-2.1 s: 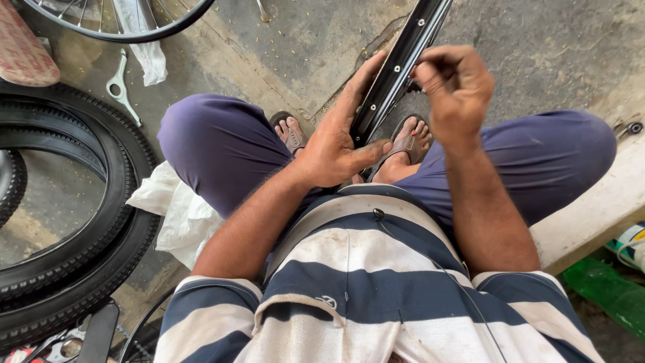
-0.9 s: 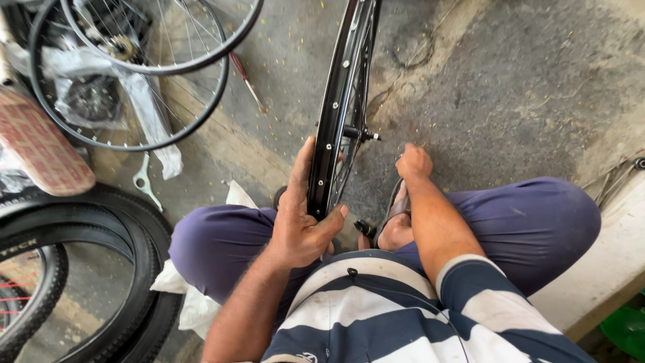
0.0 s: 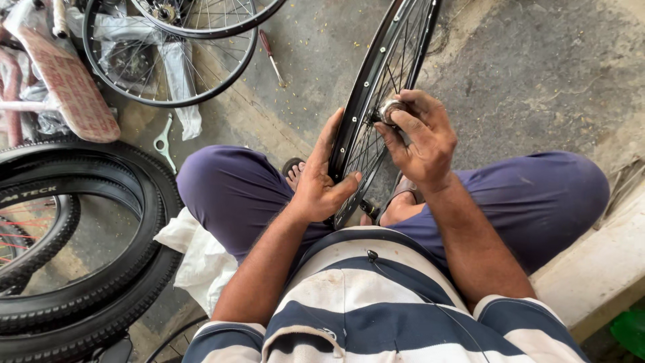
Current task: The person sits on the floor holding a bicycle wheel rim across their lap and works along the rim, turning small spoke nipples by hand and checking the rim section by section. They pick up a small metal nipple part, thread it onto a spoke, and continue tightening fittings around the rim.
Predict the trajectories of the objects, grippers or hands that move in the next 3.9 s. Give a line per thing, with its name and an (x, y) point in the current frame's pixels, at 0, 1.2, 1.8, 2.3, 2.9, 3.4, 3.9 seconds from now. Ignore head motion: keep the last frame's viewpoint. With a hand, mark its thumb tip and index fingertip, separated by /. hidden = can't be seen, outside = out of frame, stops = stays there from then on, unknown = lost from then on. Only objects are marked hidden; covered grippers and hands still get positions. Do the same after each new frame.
black spoked bicycle wheel: (378, 106) (387, 109) (391, 101) (387, 104) (383, 104) (377, 100) (377, 102)
round silver threaded hub fitting: (393, 112) hidden (407, 138) (402, 136) (395, 133) (400, 134) (405, 134)
left hand: (355, 176)/(338, 113) (368, 192)/(327, 120) (377, 189)/(335, 118) (378, 186)/(333, 118) (376, 190)/(331, 119) stops
right hand: (377, 126)/(391, 114) (383, 121)/(362, 117) (378, 132)/(395, 121) (389, 135)/(379, 111) (364, 140)/(371, 122) (389, 131)/(380, 120) (368, 135)/(393, 122)

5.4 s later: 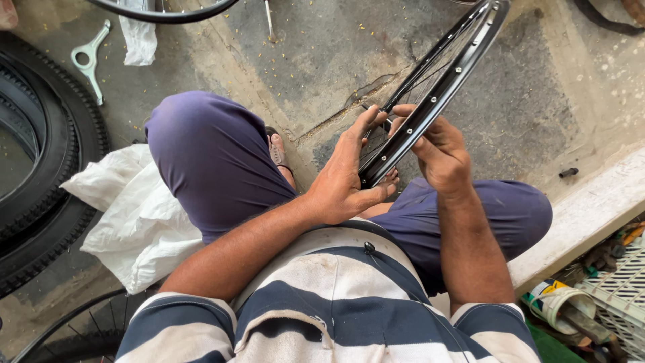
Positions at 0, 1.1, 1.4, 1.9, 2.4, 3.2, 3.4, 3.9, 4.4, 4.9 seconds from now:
left hand: (390, 192)/(369, 107) (395, 193)/(372, 108) (394, 193)/(375, 109) (400, 192)/(379, 104) (380, 166)/(400, 85) (372, 186)/(374, 105) (374, 189)/(373, 108) (377, 183)/(367, 105) (381, 181)/(370, 108) (382, 181)/(370, 108)
right hand: (417, 134)/(403, 109) (418, 138)/(408, 115) (406, 130)/(413, 120) (412, 141)/(413, 131) (421, 121)/(424, 109) (426, 124)/(410, 116) (408, 137)/(424, 121) (394, 117)/(412, 98) (387, 125)/(405, 118) (388, 114)/(413, 119)

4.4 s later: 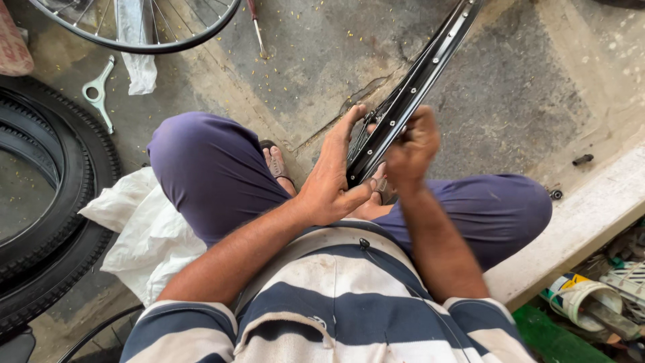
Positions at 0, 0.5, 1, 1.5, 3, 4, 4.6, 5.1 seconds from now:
right hand: (377, 123)/(394, 115) (376, 112)/(401, 115) (406, 137)/(397, 104) (375, 113)/(387, 92) (375, 132)/(380, 106) (379, 111)/(402, 117) (411, 123)/(412, 98) (384, 122)/(404, 107)

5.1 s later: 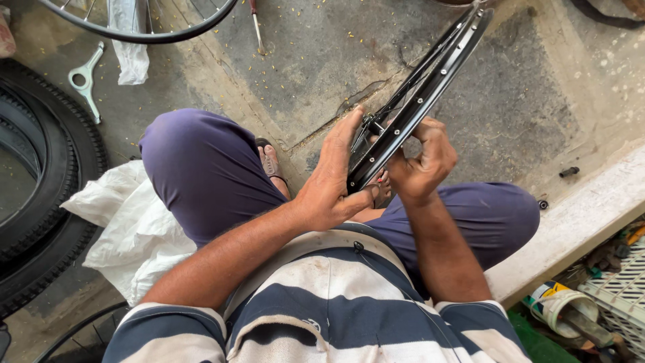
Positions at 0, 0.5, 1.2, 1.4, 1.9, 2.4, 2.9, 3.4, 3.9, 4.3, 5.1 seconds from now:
black spoked bicycle wheel: (411, 105) (414, 104) (418, 106) (418, 107) (410, 104) (402, 108) (401, 106) (408, 105) (403, 102) (402, 100) (383, 118)
left hand: (368, 193)/(354, 113) (372, 189)/(357, 111) (378, 195)/(360, 115) (379, 196)/(361, 116) (371, 192)/(356, 111) (370, 188)/(354, 110) (367, 186)/(351, 110) (372, 186)/(355, 112) (370, 185)/(352, 107) (369, 182)/(350, 106) (362, 168)/(343, 95)
right hand: (381, 133)/(402, 119) (374, 115)/(385, 97) (384, 131)/(403, 125) (409, 137)/(404, 125) (396, 142)/(394, 114) (410, 129)/(407, 115) (399, 122)/(387, 106) (378, 122)/(407, 123) (396, 139)/(390, 120) (398, 119)/(382, 106) (382, 113)/(388, 101)

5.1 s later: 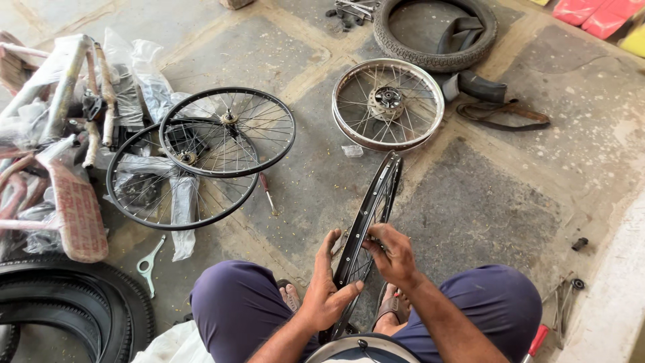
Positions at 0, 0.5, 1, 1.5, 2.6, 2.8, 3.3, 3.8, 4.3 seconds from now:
black spoked bicycle wheel: (365, 242) (368, 238) (368, 231) (374, 228) (373, 229) (372, 230) (376, 228) stops
left hand: (359, 285)/(330, 233) (362, 295)/(332, 240) (365, 301)/(335, 245) (370, 303)/(341, 243) (370, 300)/(339, 242) (369, 300)/(338, 241) (372, 302)/(341, 243) stops
right hand: (364, 239)/(365, 229) (367, 236)/(352, 230) (357, 254)/(360, 238) (374, 250)/(377, 242) (380, 244)/(364, 229) (376, 245)/(358, 230) (354, 240)/(374, 244) (392, 254)/(371, 236) (368, 255)/(375, 234)

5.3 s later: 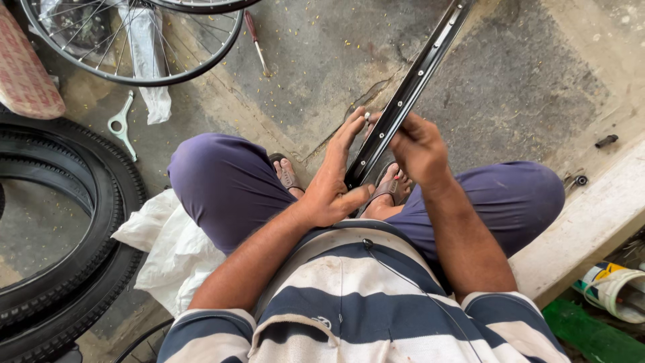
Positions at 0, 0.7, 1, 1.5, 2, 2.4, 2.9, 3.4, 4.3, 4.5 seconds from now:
black spoked bicycle wheel: (399, 106) (399, 117) (399, 126) (413, 124) (415, 121) (422, 125) (412, 117) (418, 111) (419, 125) (421, 126)
left hand: (365, 188)/(361, 118) (388, 134)/(406, 137) (375, 115)/(408, 124) (394, 132)/(417, 135) (390, 133)/(415, 131) (405, 135)/(424, 136) (397, 114)/(423, 122) (411, 123)/(436, 115) (411, 121)/(434, 105) (410, 123)/(435, 105)
right hand: (386, 136)/(378, 120) (388, 154)/(387, 116) (376, 142)/(392, 114) (403, 157)/(403, 125) (399, 148)/(414, 128) (404, 162)/(403, 128) (400, 128)/(416, 126) (454, 134)/(468, 126) (295, 167)/(297, 152) (274, 144)/(278, 130)

